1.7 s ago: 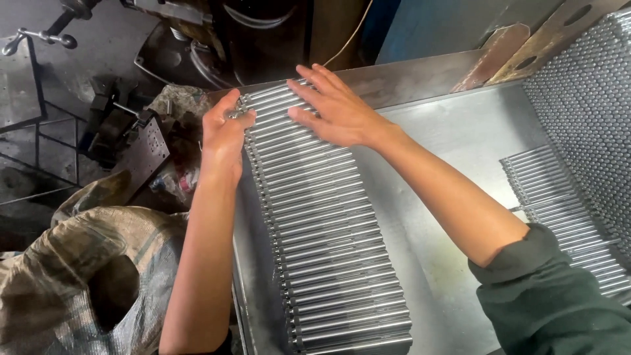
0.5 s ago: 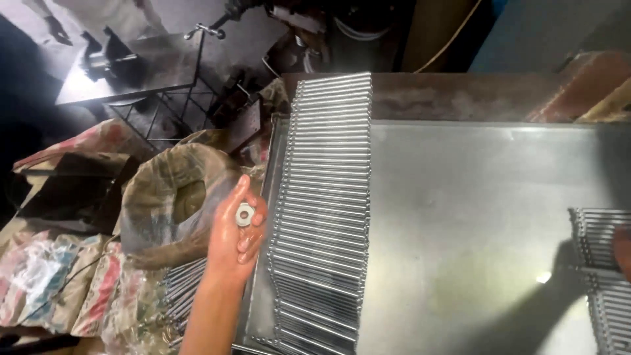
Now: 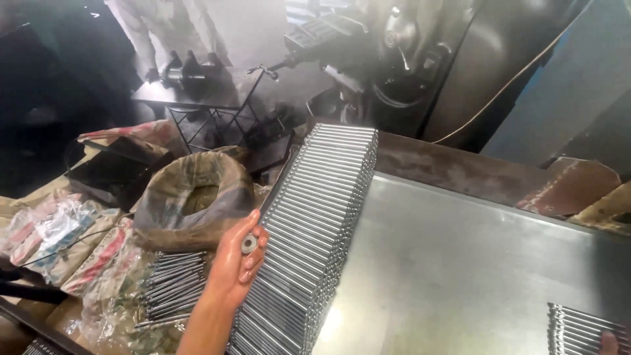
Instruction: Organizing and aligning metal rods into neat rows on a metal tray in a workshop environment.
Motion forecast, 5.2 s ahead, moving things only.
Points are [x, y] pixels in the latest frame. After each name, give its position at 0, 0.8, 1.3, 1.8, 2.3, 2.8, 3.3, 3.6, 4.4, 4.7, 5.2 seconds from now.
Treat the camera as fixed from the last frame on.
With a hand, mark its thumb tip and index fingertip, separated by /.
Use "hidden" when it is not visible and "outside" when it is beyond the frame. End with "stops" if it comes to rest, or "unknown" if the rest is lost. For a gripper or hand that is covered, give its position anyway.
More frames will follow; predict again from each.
small round metal ring gauge: [248, 244] [267, 246] [249, 230] [242, 225] [249, 218] [255, 191] hidden hidden hidden hidden hidden
bunch of shiny steel rods: hidden [473, 298] [425, 285] [410, 307] [409, 288] [387, 230] [289, 233] [302, 217] [292, 225] [284, 229] [274, 233]
left hand: [257, 213]/[255, 232] [271, 221]/[271, 230] [256, 207]/[253, 219] [250, 204]/[244, 216] [245, 201]/[254, 204] [258, 167]/[271, 191] [279, 171]/[278, 201] [269, 158]/[277, 184] [258, 163]/[266, 187] [262, 175]/[263, 203] [258, 176]/[266, 204]

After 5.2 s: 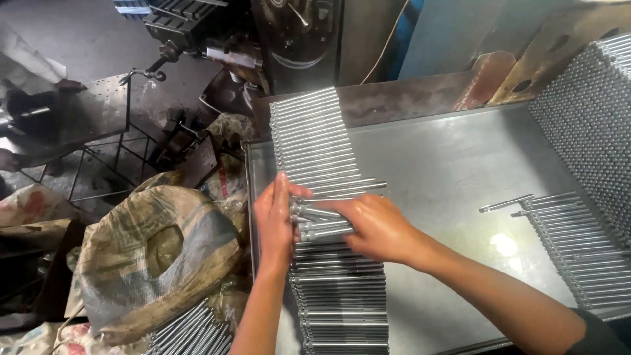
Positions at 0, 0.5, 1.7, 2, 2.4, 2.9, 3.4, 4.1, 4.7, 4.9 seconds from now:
bunch of shiny steel rods: [327, 221] [329, 206] [327, 208] [323, 233] [324, 218] [313, 225] [314, 239] [310, 216] [334, 199] [331, 199]
left hand: [280, 173]/[301, 199] [246, 193]/[276, 210] [249, 197]/[275, 213] [278, 199]/[297, 229] [255, 198]/[282, 214] [268, 200]/[293, 226] [258, 204]/[287, 225] [258, 186]/[287, 209] [235, 195]/[261, 216] [239, 204]/[244, 221]
right hand: [349, 236]/[325, 214] [350, 222]/[331, 202] [365, 223]/[348, 211] [332, 246]/[329, 242] [355, 218]/[333, 215] [325, 232]/[320, 223] [323, 234]/[308, 223] [321, 221]/[305, 211] [328, 225]/[306, 217] [331, 233]/[318, 211]

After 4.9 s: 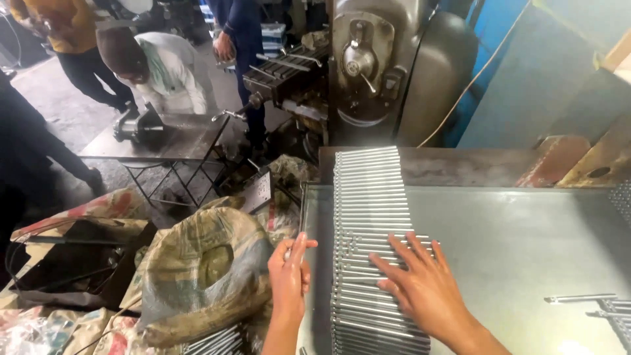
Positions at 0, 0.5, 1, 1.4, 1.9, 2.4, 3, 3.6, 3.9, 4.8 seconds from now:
small round metal ring gauge: hidden [295, 342] hidden hidden hidden [321, 237] hidden hidden hidden [327, 170]
bunch of shiny steel rods: [386, 248] [384, 210] [372, 164] hidden hidden hidden hidden hidden hidden hidden
single shiny steel rod: hidden outside outside [335, 255] [352, 254] [406, 198] [356, 242] [363, 224] [367, 219] hidden
left hand: [304, 235]/[304, 251] [309, 333]/[303, 342] outside [320, 261]/[332, 265] [316, 210]/[336, 238] [311, 209]/[331, 230] [334, 203]/[349, 231] [330, 182]/[350, 209] [331, 178]/[351, 206] [339, 167]/[326, 149]
right hand: [382, 282]/[372, 257] [384, 236]/[366, 213] [370, 193]/[362, 172] [348, 278]/[331, 251] [373, 264]/[357, 256] [421, 199]/[399, 185] [380, 258]/[354, 237] [367, 229]/[356, 217] [365, 224]/[354, 212] [376, 192]/[387, 163]

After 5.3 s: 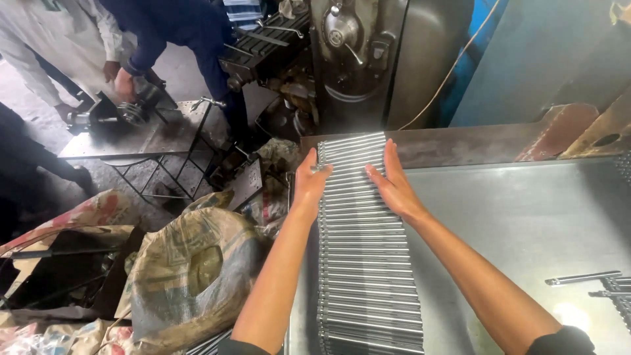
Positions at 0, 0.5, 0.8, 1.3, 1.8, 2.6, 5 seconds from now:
left hand: [331, 168]/[312, 152] [339, 169]/[321, 154] [336, 168]/[319, 151] [333, 168]/[315, 147] [330, 174]/[316, 156] [335, 173]/[315, 154] [224, 292]/[227, 280]
right hand: [365, 164]/[388, 141] [372, 163]/[391, 141] [370, 173]/[389, 146] [360, 167]/[381, 134] [361, 169]/[373, 150] [358, 181]/[384, 147] outside/[547, 331]

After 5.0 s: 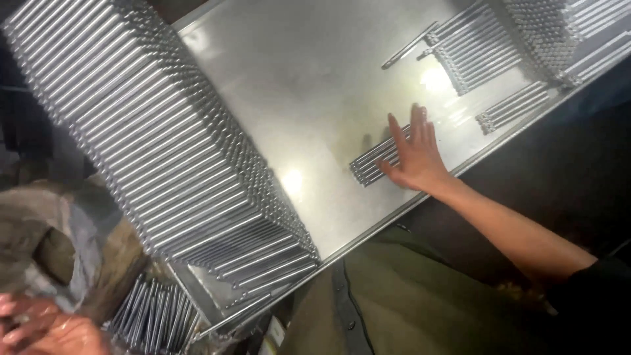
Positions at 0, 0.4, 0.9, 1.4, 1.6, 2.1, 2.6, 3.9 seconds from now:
small round metal ring gauge: hidden [49, 336] outside [52, 315] [32, 301] hidden hidden hidden
bunch of shiny steel rods: [385, 159] [353, 194] [339, 168] [302, 152] [283, 120] [99, 200] [115, 163] [101, 181]
left hand: outside [12, 333]/[17, 325] outside outside/[45, 302] outside/[34, 277] outside/[60, 197] outside/[24, 154] outside/[57, 196]
right hand: [380, 167]/[387, 121] [380, 197]/[356, 182] [333, 188]/[335, 178] [297, 163]/[298, 169] [278, 142]/[277, 146] [138, 212]/[148, 212] [171, 125]/[132, 129] [147, 185]/[142, 195]

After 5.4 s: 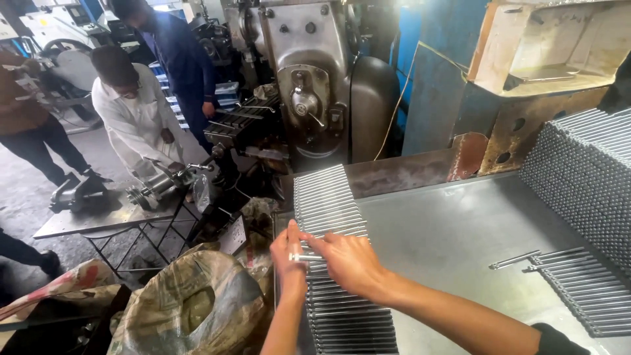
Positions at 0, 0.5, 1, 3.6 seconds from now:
left hand: [289, 222]/[305, 241] [287, 220]/[299, 244] [271, 227]/[291, 241] [274, 229]/[283, 242]
right hand: [338, 256]/[302, 236] [317, 260]/[312, 245] [316, 253]/[308, 252] unknown

